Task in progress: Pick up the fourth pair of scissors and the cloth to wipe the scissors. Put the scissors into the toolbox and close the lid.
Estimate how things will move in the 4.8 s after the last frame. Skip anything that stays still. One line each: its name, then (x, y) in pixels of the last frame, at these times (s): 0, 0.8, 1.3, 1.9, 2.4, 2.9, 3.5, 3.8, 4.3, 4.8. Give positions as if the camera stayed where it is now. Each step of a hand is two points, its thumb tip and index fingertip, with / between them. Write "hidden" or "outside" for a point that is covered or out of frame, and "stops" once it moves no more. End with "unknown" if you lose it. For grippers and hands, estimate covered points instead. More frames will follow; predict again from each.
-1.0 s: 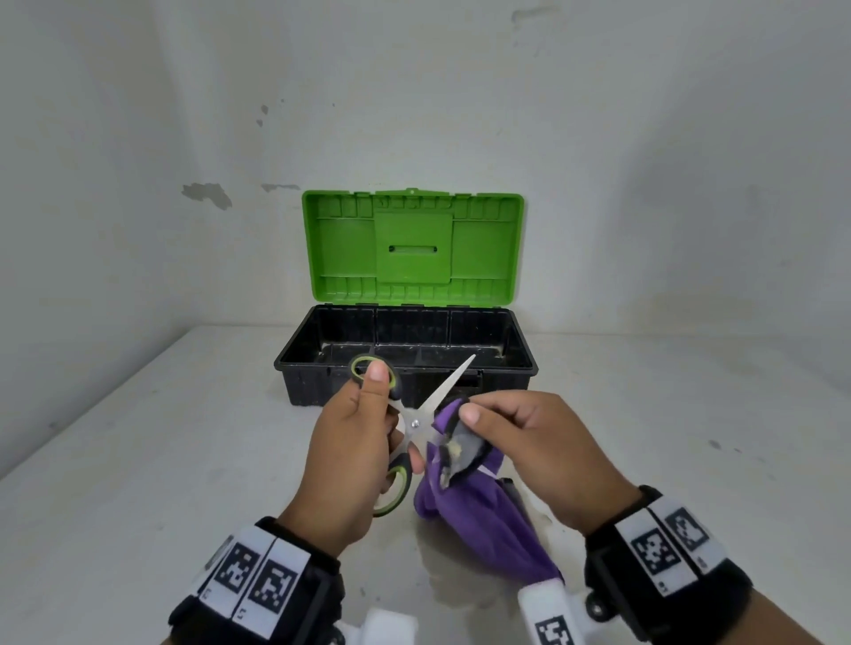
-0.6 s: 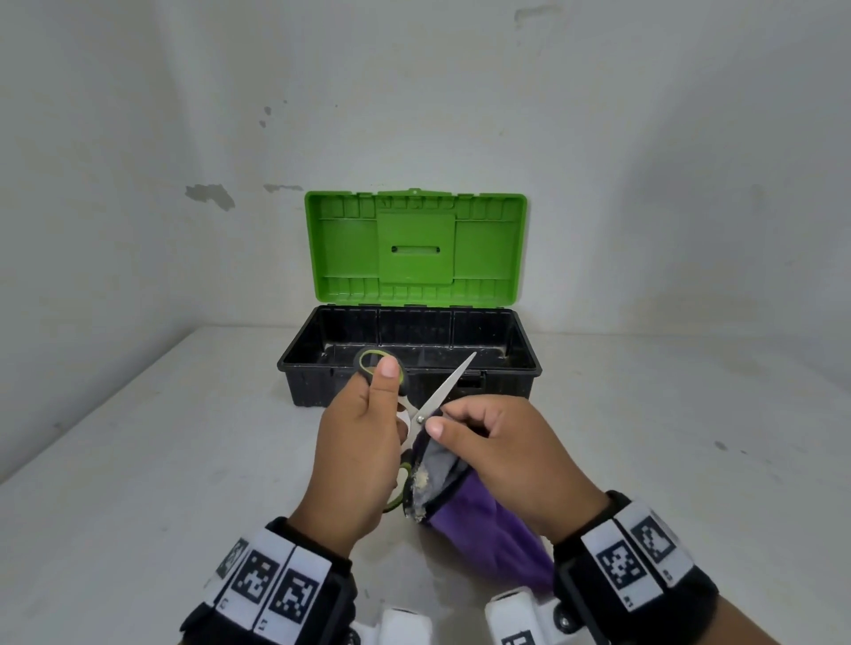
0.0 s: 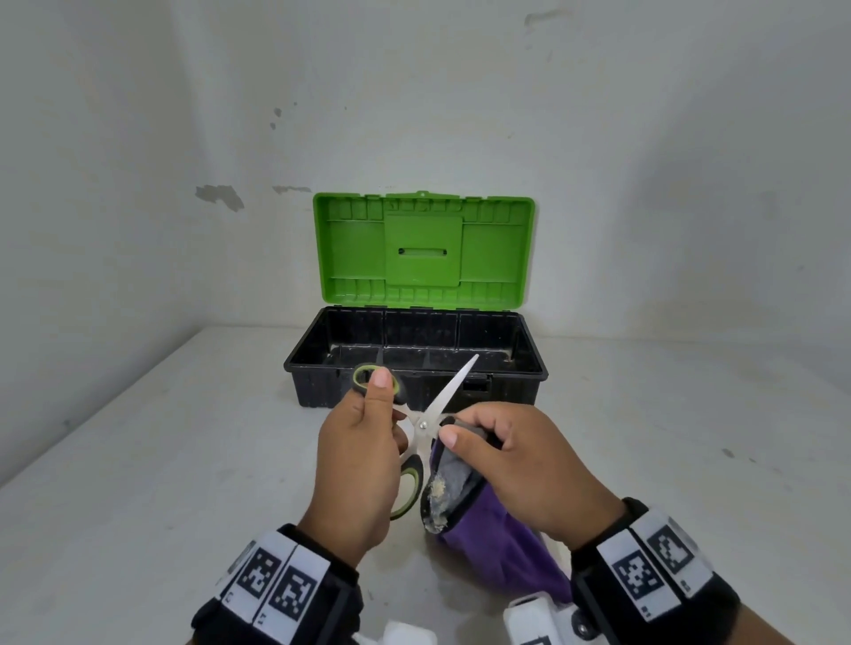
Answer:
green and grey handled scissors: (423, 424) (394, 381) (418, 378) (457, 366) (446, 369) (479, 320) (476, 352) (463, 361) stops
purple and grey cloth: (488, 525) (531, 510) (538, 497) stops
left hand: (380, 367)/(396, 414) (349, 350)/(365, 369) (380, 366)/(389, 375) (414, 380)/(416, 387) (430, 398)/(416, 410) (350, 349)/(302, 323) (362, 366)/(321, 348) (360, 360)/(320, 340) (363, 362)/(338, 349) (313, 175)/(302, 212)
right hand: (444, 430)/(451, 459) (533, 420)/(549, 434) (545, 412)/(547, 409) (468, 403)/(463, 416) (446, 394)/(445, 414) (483, 330)/(488, 334) (481, 365)/(489, 373) (462, 371)/(486, 378) (502, 301)/(516, 321) (531, 194)/(523, 249)

